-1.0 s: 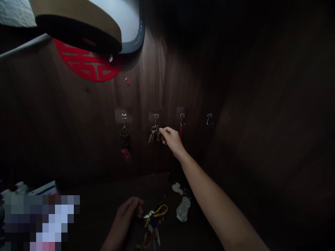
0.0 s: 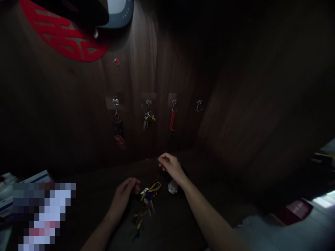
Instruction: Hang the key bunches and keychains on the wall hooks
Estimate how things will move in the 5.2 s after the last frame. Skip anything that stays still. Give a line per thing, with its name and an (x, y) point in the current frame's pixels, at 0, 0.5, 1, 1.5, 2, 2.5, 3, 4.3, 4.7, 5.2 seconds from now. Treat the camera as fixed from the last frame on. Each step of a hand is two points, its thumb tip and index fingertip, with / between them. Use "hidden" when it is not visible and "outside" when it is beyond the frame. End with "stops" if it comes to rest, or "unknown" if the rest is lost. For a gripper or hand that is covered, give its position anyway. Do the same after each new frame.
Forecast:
beaded keychain with red cord: (142, 213) (142, 213) (142, 213) (148, 209) (149, 201) (141, 196) (148, 191) (151, 190) (144, 189) (144, 191)
keys with yellow cord and blue fob: (150, 193) (153, 196) (136, 212) (134, 209) (132, 206) (119, 210) (106, 198) stops
left hand: (137, 178)/(140, 184) (150, 198)/(153, 196) (133, 197)/(136, 207) (129, 194)/(136, 198) (132, 196)/(135, 194) (112, 193)/(123, 189) (143, 199)/(147, 192) (129, 186)/(134, 182) (144, 191)/(144, 181) (141, 185)/(143, 188)
right hand: (159, 158)/(159, 161) (157, 176)/(155, 179) (152, 183)/(150, 186) (147, 189)/(145, 187) (157, 176)/(156, 177) (160, 176)/(157, 175) (154, 178)/(153, 179) (159, 167)/(158, 167) (148, 179)/(141, 172) (150, 179)/(145, 179)

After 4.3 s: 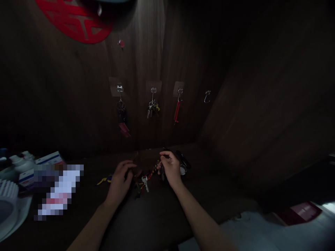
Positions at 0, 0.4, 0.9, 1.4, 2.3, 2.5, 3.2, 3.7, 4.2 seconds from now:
beaded keychain with red cord: (151, 173) (145, 171) (145, 174) (148, 168) (153, 173) (152, 173) (156, 154) (165, 141) (180, 109)
left hand: (131, 170)/(137, 167) (145, 176)/(145, 167) (143, 170)/(144, 173) (139, 169)/(143, 165) (137, 166)/(143, 165) (136, 166)/(141, 164) (139, 169)/(140, 163) (140, 164)/(141, 173) (142, 164)/(142, 174)
right hand: (161, 155)/(160, 155) (149, 165)/(143, 159) (151, 166)/(146, 166) (156, 159)/(152, 158) (155, 163)/(154, 153) (156, 161)/(154, 152) (156, 150)/(154, 142) (166, 131)/(166, 134) (185, 93)/(184, 97)

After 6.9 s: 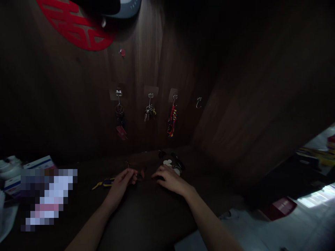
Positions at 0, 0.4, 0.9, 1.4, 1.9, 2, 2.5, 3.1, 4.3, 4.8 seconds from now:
key on red string: (142, 174) (142, 174) (139, 168) (139, 168) (139, 167) (140, 167) (144, 166) (144, 166) (176, 114) (173, 117)
left hand: (134, 170)/(138, 174) (134, 170)/(137, 172) (137, 171)/(140, 173) (138, 172)/(139, 177) (140, 173)/(139, 175) (140, 174)/(139, 176) (142, 177)/(141, 176) (140, 173)/(141, 174) stops
right hand: (157, 181)/(152, 179) (149, 172)/(149, 174) (140, 164)/(140, 166) (141, 164)/(138, 165) (139, 165)/(136, 165) (140, 164)/(136, 165) (146, 161)/(141, 163) (144, 162)/(140, 163) (174, 109)/(172, 112) (172, 118)/(170, 121)

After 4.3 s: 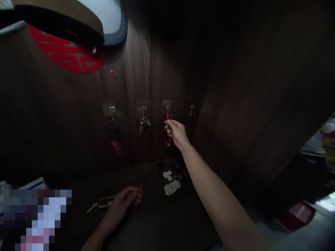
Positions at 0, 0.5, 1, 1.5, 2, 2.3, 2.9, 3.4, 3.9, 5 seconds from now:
keyring with black strap: hidden hidden hidden (133, 193) (133, 192) (133, 192) (140, 185) (139, 183) (130, 188) (127, 191)
brass key on brown cord: (141, 185) (141, 185) (141, 185) (126, 187) (128, 189) (129, 190) (130, 194) hidden hidden hidden
left hand: (139, 191)/(141, 193) (138, 191)/(140, 193) (131, 187)/(134, 187) (114, 182)/(116, 180) (122, 199)/(132, 187) (125, 194)/(131, 193) (120, 188)/(123, 186) (134, 194)/(135, 187) (128, 186)/(130, 185) (121, 182)/(124, 178)
right hand: (167, 121)/(166, 123) (166, 129)/(164, 132) (158, 151)/(157, 152) (142, 175)/(139, 178) (143, 183)/(138, 183) (144, 184)/(138, 183) (147, 173)/(145, 173) (134, 181)/(136, 178) (135, 178)/(132, 178) (128, 186)/(128, 186)

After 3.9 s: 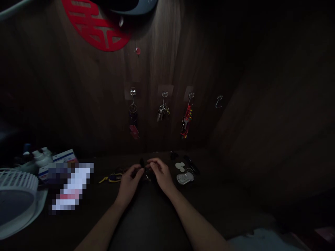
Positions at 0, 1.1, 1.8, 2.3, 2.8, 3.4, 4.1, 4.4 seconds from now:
keyring with black strap: (146, 172) (143, 173) (142, 175) (177, 145) (194, 121) (192, 121) (185, 122) (185, 122)
left hand: (143, 169)/(145, 169) (138, 164)/(140, 161) (139, 164)/(140, 162) (142, 164)/(144, 164) (144, 164)/(145, 165) (143, 165)/(145, 165) (142, 167)/(144, 167) (143, 170)/(145, 169)
right hand: (151, 163)/(147, 163) (144, 169)/(143, 169) (142, 173)/(140, 177) (176, 139)/(174, 139) (194, 110)/(191, 112) (190, 112)/(188, 116) (183, 135)/(184, 135) (172, 146)/(172, 146)

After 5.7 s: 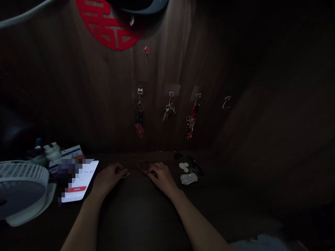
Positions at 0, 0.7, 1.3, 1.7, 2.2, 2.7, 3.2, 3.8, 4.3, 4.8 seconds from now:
keys with yellow cord and blue fob: (124, 174) (133, 165) (144, 176) (152, 178) (153, 173) (153, 173) (156, 173) (166, 166) (189, 145) (204, 117)
brass key on brown cord: (143, 170) (146, 162) stops
left hand: (126, 170)/(124, 172) (134, 163)/(134, 163) (147, 168)/(147, 170) (155, 179)/(156, 177) (155, 178)/(157, 173) (157, 180)/(158, 171) (156, 179)/(158, 168) (154, 174)/(156, 171) stops
right hand: (149, 175)/(147, 174) (152, 169)/(150, 159) (149, 170)/(149, 171) (153, 165)/(153, 162) (158, 162)/(157, 161) (159, 161)/(155, 157) (161, 159)/(160, 161) (174, 154)/(173, 158) (195, 136)/(191, 132) (206, 108)/(205, 106)

